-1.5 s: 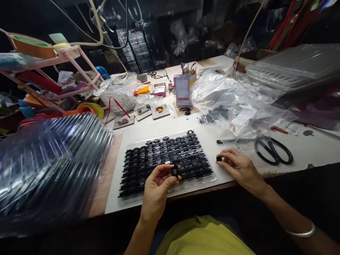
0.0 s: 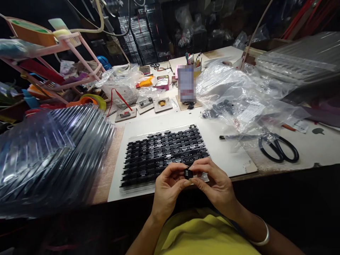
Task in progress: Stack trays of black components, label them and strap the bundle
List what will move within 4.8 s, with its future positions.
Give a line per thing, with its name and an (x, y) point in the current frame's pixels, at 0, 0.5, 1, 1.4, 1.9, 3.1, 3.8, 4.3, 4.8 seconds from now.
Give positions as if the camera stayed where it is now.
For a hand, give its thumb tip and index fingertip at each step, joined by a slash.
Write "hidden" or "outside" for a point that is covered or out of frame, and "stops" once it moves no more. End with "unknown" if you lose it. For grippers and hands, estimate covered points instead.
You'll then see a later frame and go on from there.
small black plastic component: (188, 174) (189, 174) (185, 175) (183, 175) (184, 175) (186, 177) (187, 174) (180, 182) (174, 190)
left hand: (190, 181)/(186, 169) (188, 178)/(189, 168) (189, 178)/(191, 172) (188, 177)/(191, 171) (187, 180)/(191, 171) (183, 180)/(192, 175) (187, 176)/(196, 177) (173, 200)/(177, 178) (173, 198)/(175, 186)
right hand: (194, 179)/(191, 171) (197, 172)/(194, 169) (192, 174)/(191, 179) (192, 175)/(189, 183) (194, 177)/(189, 181) (192, 179)/(194, 177) (192, 176)/(201, 184) unknown

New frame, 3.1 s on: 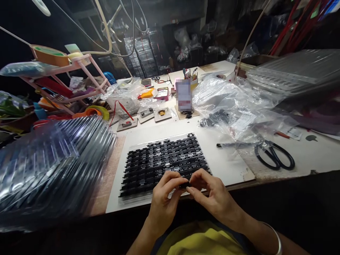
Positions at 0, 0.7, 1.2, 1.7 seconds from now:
small black plastic component: (184, 185) (185, 182) (179, 190) (172, 199)
left hand: (181, 188)/(189, 183) (185, 184)/(193, 185) (171, 208)/(176, 187) (171, 207)/(174, 194)
right hand: (189, 187)/(192, 185) (189, 183)/(199, 192) unknown

